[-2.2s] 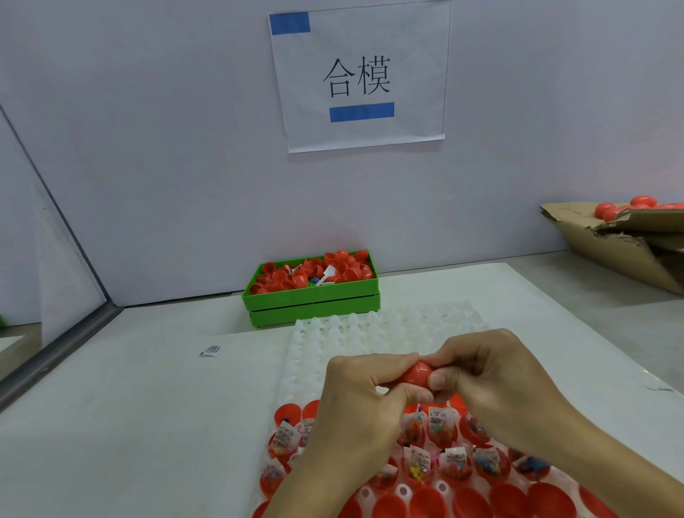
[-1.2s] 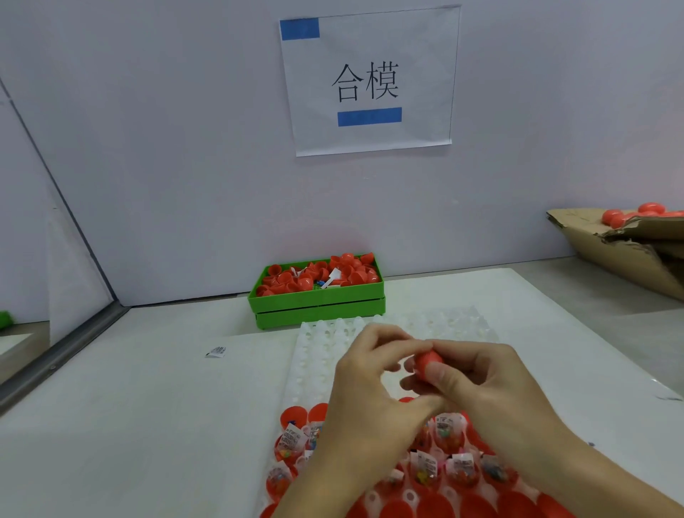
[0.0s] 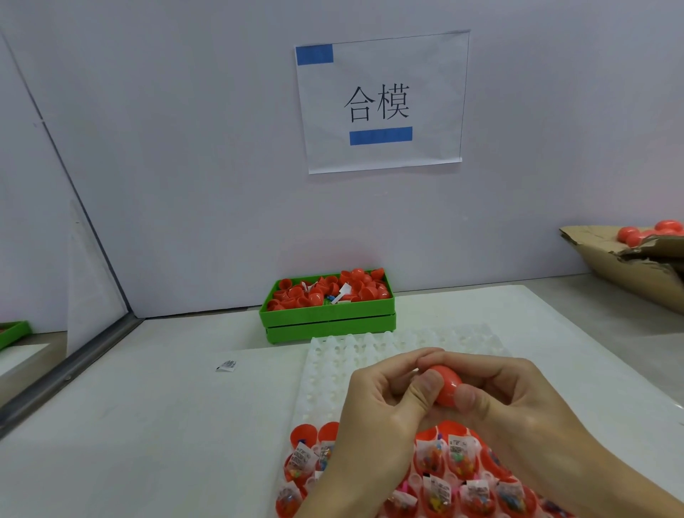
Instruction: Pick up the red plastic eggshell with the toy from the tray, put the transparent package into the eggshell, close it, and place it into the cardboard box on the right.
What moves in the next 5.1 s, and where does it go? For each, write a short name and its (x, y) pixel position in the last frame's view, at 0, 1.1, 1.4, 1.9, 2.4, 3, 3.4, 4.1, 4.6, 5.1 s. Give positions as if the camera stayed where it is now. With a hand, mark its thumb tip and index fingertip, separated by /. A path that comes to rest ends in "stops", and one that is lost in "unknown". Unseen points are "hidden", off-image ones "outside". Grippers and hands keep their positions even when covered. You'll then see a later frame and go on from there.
red plastic eggshell: (445, 386) (449, 371) (435, 367) (436, 368) (439, 380) (439, 384) stops
left hand: (442, 377)/(449, 352) (433, 361)/(436, 362) (431, 372)/(433, 360) (442, 381)/(447, 348) (425, 390)/(441, 358) (430, 389)/(448, 363) (425, 390)/(452, 357) (430, 395)/(442, 360) stops
right hand: (449, 393)/(413, 356) (432, 400)/(425, 349) (431, 403)/(421, 340) (447, 382)/(439, 352) (453, 383)/(440, 369) (454, 389)/(442, 373) (449, 387)/(442, 374) (452, 391)/(443, 383) (455, 393)/(447, 384) (458, 392)/(449, 380)

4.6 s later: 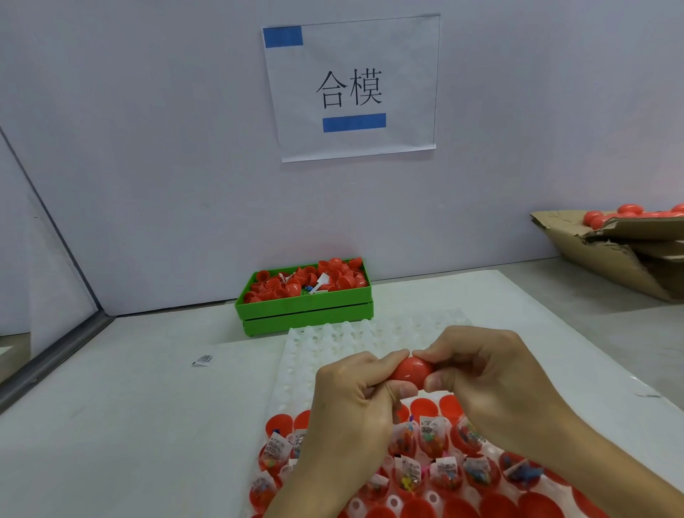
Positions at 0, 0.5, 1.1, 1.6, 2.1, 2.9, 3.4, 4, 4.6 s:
red plastic eggshell: (411, 372) (412, 369) (410, 372) (407, 360) (408, 355) (422, 348) (405, 351) (405, 374) (402, 345)
left hand: (398, 381)/(412, 348) (403, 379)/(413, 345) (393, 381)/(408, 345) (430, 371)/(420, 359) (423, 352)/(428, 333) (392, 334)/(397, 324) (377, 343)/(403, 337) (407, 377)/(404, 375) (399, 355)/(401, 331)
right hand: (425, 375)/(417, 367) (428, 374)/(418, 363) (422, 379)/(411, 372) (395, 364)/(383, 347) (400, 369)/(386, 339) (412, 380)/(408, 308) (417, 366)/(401, 332) (422, 376)/(411, 371) (407, 371)/(410, 335)

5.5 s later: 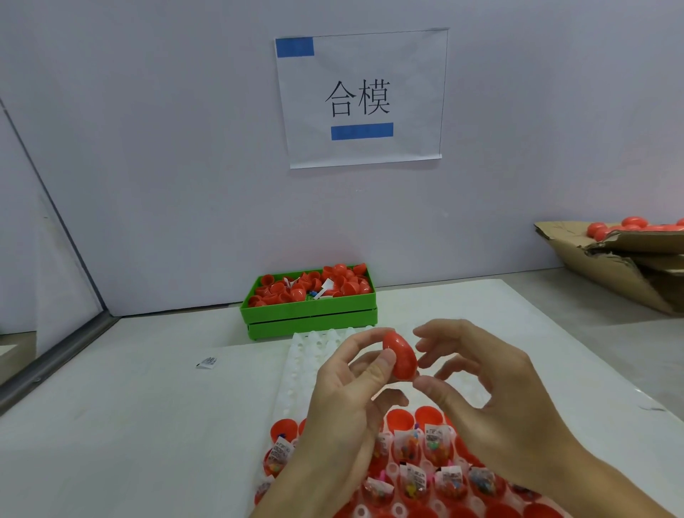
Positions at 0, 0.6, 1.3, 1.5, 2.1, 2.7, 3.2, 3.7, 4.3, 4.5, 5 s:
red plastic eggshell: (400, 357) (414, 352) (319, 248) (303, 260) (283, 260) hidden hidden hidden hidden hidden hidden
red plastic eggshell with toy packet: (468, 437) (468, 437) (468, 437) (468, 437) (468, 437) (468, 437) (468, 437) (468, 437) (470, 434) (475, 416) (454, 392)
left hand: (397, 354)/(399, 335) (415, 368)/(405, 340) (322, 252)/(323, 252) (307, 263)/(299, 270) (293, 266)/(268, 270) (326, 330)/(329, 329) (314, 363)/(325, 366) (308, 367)/(325, 373) (402, 348)/(409, 354) (431, 364)/(443, 370) (474, 425)/(457, 366)
right hand: (410, 378)/(414, 331) (423, 363)/(422, 338) (325, 243)/(320, 249) (309, 256)/(315, 267) (333, 240)/(341, 237) (394, 305)/(382, 320) (462, 359)/(452, 368) (452, 399)/(450, 407) (448, 398)/(454, 411) (458, 386)/(465, 399) (462, 364)/(468, 381)

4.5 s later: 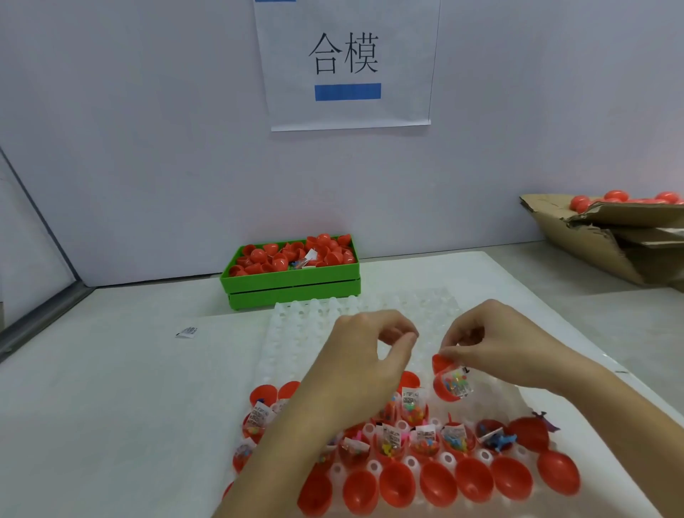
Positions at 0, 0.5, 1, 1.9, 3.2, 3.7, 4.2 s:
red plastic eggshell with toy packet: (451, 379) (432, 357) (415, 341) (416, 348) (414, 332) (412, 334) (412, 322)
left hand: (410, 330)/(421, 336) (449, 387)/(435, 331) (422, 357)/(418, 338) (428, 354)/(413, 321) (411, 329)/(417, 314) (413, 328)/(417, 314) (405, 325)/(405, 319)
right hand: (436, 351)/(442, 363) (440, 330)/(446, 346) (433, 305)/(425, 302) (418, 335)/(403, 339) (423, 333)/(406, 311) (424, 331)/(413, 318) (431, 318)/(421, 290)

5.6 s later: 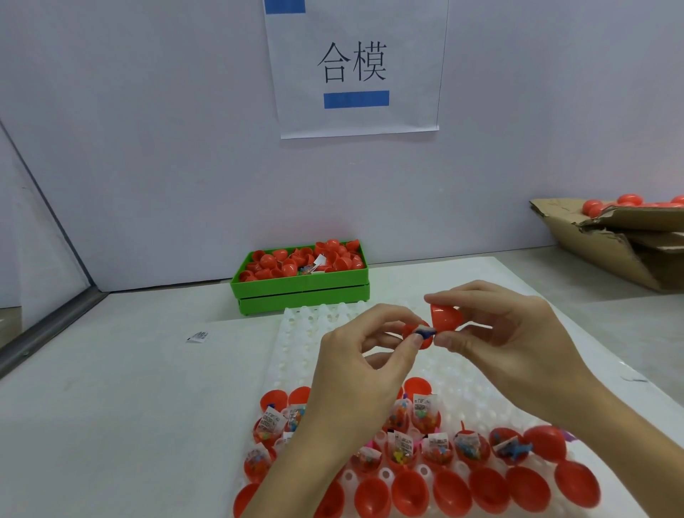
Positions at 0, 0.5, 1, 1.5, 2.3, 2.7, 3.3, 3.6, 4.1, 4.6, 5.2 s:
red plastic eggshell with toy packet: (432, 327) (430, 332) (426, 325) (423, 326) (417, 345) (415, 353) (403, 334) (421, 338) (422, 334) (416, 325) (418, 325)
left hand: (421, 332)/(431, 323) (414, 330)/(431, 325) (423, 339)/(420, 311) (428, 343)/(422, 300) (407, 354)/(419, 339) (400, 360)/(414, 351) (406, 340)/(407, 331) (443, 361)/(424, 322) (438, 344)/(431, 307) (406, 312)/(422, 292) (415, 326)/(414, 300)
right hand: (440, 341)/(426, 302) (432, 352)/(417, 313) (434, 347)/(417, 304) (434, 346)/(425, 306) (424, 355)/(416, 336) (431, 358)/(415, 347) (402, 349)/(390, 321) (412, 335)/(404, 316) (425, 341)/(406, 306) (428, 334)/(410, 296) (430, 341)/(422, 305)

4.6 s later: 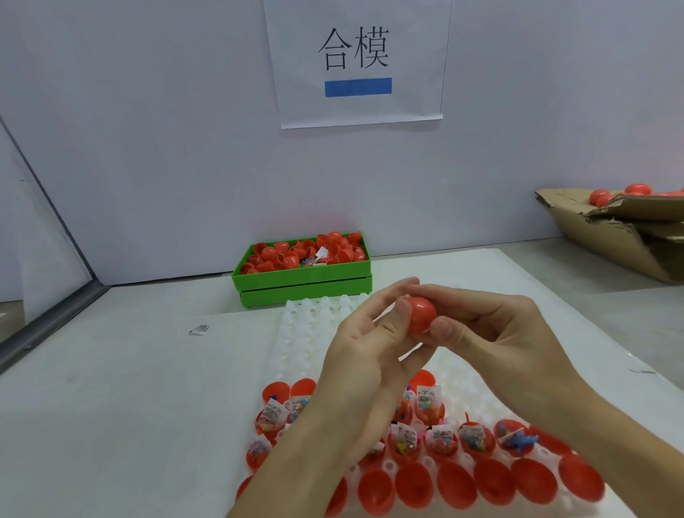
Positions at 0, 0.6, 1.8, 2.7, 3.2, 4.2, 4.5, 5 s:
red plastic eggshell with toy packet: (420, 315) (422, 315) (421, 327) (422, 335) (425, 333) (433, 326) (433, 318) (417, 313)
left hand: (410, 302)/(426, 282) (419, 317)/(418, 290) (423, 337)/(432, 311) (408, 334)/(422, 333) (423, 347)/(415, 328) (431, 316)/(442, 300) (424, 316)/(428, 309) (428, 323)/(411, 304)
right hand: (433, 325)/(414, 286) (434, 331)/(426, 295) (430, 331)/(421, 311) (435, 342)/(415, 324) (405, 345)/(401, 327) (434, 336)/(412, 304) (421, 345)/(418, 292) (445, 311)/(431, 279)

